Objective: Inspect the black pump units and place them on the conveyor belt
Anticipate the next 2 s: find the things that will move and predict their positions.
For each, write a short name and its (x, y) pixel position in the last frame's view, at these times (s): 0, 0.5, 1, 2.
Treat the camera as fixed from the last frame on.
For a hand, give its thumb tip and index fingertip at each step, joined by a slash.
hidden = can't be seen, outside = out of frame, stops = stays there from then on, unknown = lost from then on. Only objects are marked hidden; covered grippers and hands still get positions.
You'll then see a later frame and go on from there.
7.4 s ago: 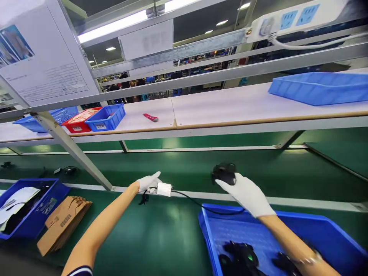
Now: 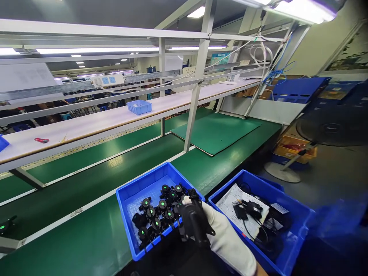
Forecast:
black pump unit with cable and adapter: (194, 220) (210, 194) (209, 198) (186, 210)

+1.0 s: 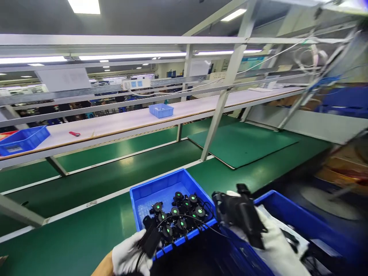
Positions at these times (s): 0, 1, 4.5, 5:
black pump unit with cable and adapter: (239, 213) (211, 215) (112, 167) (116, 168)
left hand: (146, 228)/(160, 241) (133, 230)/(137, 226) (98, 177)/(98, 178) unknown
right hand: (231, 218)/(226, 197) (201, 221)/(197, 201) (124, 173)/(127, 172) (122, 173)/(125, 172)

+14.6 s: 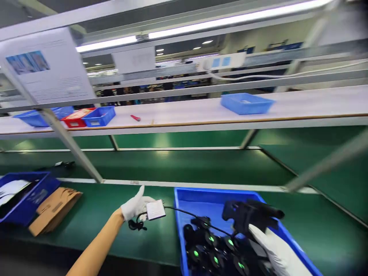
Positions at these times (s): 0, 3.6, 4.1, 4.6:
black pump unit with cable and adapter: (250, 216) (209, 217) stops
left hand: (145, 186)/(159, 208) (301, 253)/outside (265, 240)/outside outside

